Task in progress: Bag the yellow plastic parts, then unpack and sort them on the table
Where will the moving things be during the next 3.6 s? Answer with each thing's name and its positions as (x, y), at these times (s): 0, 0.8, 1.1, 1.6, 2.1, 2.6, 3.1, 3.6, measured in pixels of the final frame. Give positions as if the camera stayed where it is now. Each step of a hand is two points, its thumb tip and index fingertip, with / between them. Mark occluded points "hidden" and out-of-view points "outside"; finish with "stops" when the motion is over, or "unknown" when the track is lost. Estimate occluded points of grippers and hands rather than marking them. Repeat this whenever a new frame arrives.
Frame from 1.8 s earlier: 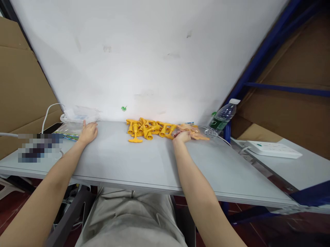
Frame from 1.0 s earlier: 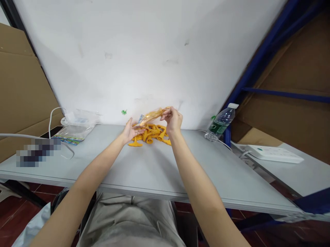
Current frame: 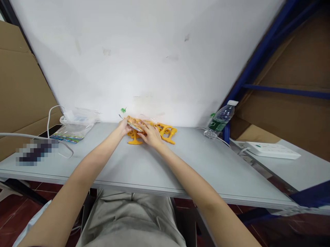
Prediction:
clear plastic bag with colorful strip: (142, 121) (137, 113) (134, 110) (136, 101) (145, 117) (142, 128) (140, 125) (136, 128)
bunch of yellow plastic parts: (137, 124) (136, 118) (135, 121) (132, 125) stops
left hand: (131, 118)/(133, 117) (130, 105)/(130, 108) (124, 93)/(128, 97) (121, 80)/(126, 83) (127, 113)/(132, 108) (131, 122)/(127, 125) (124, 116)/(123, 121) (121, 113)/(122, 117)
right hand: (139, 134)/(138, 124) (141, 106)/(138, 108) (140, 105)/(141, 100) (148, 108)/(150, 109) (160, 109)/(151, 110) (155, 116)/(150, 119) (156, 111)/(155, 120) (148, 115)/(147, 121)

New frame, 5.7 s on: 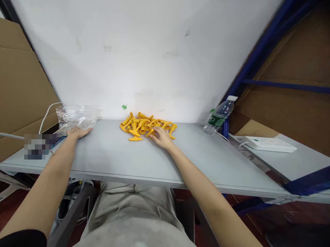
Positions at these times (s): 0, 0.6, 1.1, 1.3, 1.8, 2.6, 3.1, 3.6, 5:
yellow T-handle corkscrew: (151, 132) (149, 132) (155, 118) (142, 119) (138, 123) (135, 123) (135, 122) (132, 122) (134, 126)
left hand: (92, 128)/(81, 127) (89, 131)/(90, 128) (120, 127)/(124, 122) (139, 123)/(140, 115) (141, 125)/(138, 117) (136, 125)/(134, 115) (135, 125)/(134, 115) (133, 125)/(131, 114) unknown
right hand: (150, 135)/(150, 129) (152, 135)/(149, 130) (155, 120)/(152, 117) (147, 121)/(142, 112) (142, 130)/(135, 118) (148, 125)/(146, 114) (153, 117)/(150, 114) (148, 121)/(147, 119) (150, 128)/(144, 127)

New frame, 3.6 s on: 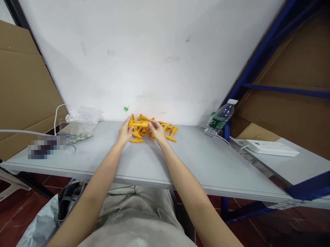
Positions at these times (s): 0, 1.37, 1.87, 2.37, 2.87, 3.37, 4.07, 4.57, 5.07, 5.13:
right hand: (149, 122)/(148, 121) (151, 130)/(145, 128) (145, 129)/(143, 126) (151, 129)/(146, 126) (144, 129)/(142, 126) (147, 130)/(144, 127) (144, 132)/(142, 130) (142, 132)/(140, 128) (139, 133)/(137, 127) (140, 133)/(138, 127)

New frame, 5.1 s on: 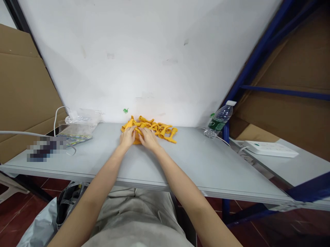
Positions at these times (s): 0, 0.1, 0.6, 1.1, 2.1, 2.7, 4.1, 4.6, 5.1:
yellow T-handle corkscrew: (135, 129) (135, 129) (116, 122) (104, 126) stops
yellow plastic sleeve: (143, 129) (143, 129) (144, 127) (144, 127) (144, 127) (179, 121) (172, 125) stops
yellow T-handle corkscrew: hidden hidden (171, 139) (171, 139) (171, 139) (171, 139) (171, 139) (173, 127) (138, 126)
yellow plastic sleeve: hidden hidden (174, 131) (174, 131) (174, 131) (174, 131) (173, 132) (178, 116) (148, 125)
left hand: (134, 131)/(136, 126) (134, 131)/(136, 127) (121, 129)/(121, 125) (104, 133)/(107, 127) (103, 128)/(106, 124) (128, 128)/(128, 124) (127, 131)/(130, 126) (150, 132)/(149, 125) (135, 129)/(136, 122)
right hand: (139, 134)/(137, 129) (140, 134)/(137, 129) (143, 132)/(140, 128) (143, 133)/(140, 129) (143, 133)/(140, 129) (177, 120)/(181, 118) (172, 128)/(175, 129) (173, 116)/(177, 116) (150, 123)/(153, 122)

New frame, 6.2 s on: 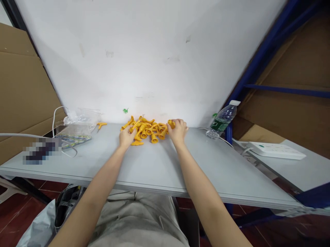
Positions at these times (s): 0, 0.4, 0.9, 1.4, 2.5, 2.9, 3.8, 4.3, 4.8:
yellow T-handle corkscrew: (133, 128) (130, 127) (122, 124) (117, 125) (110, 123) (104, 123) (104, 124) (102, 124) (104, 126)
yellow plastic sleeve: (171, 123) (182, 131) (181, 129) (178, 127) stops
left hand: (135, 130)/(134, 127) (133, 129)/(132, 127) (127, 127)/(126, 124) (124, 126)/(122, 124) (115, 131)/(116, 126) (105, 132)/(106, 127) (103, 131)/(105, 128) (107, 129)/(111, 125) (122, 124)/(121, 119)
right hand: (169, 124)/(170, 121) (179, 134)/(183, 132) (177, 135)/(176, 133) (175, 131)/(176, 129) (174, 134)/(176, 132) (174, 135)/(175, 133) (172, 133)/(172, 128) (171, 131)/(171, 128) (162, 130)/(165, 132)

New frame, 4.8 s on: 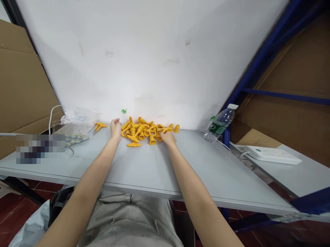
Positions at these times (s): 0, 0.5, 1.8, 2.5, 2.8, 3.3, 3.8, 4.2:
yellow T-handle corkscrew: (164, 130) (152, 122) (135, 132) (133, 133) (134, 134) (134, 133) (129, 128) (122, 126)
yellow plastic sleeve: hidden (157, 129) (144, 131) (143, 133) (143, 134) (146, 132) (185, 133) (182, 134)
left hand: (120, 125)/(119, 120) (131, 129)/(130, 120) (135, 134)/(136, 129) (134, 135)/(136, 131) unknown
right hand: (160, 132)/(163, 134) (153, 129)/(155, 128) (148, 132)/(144, 132) (144, 134)/(143, 133) (148, 132)/(144, 132) (148, 132)/(145, 130) (182, 132)/(183, 132) (178, 138)/(178, 136)

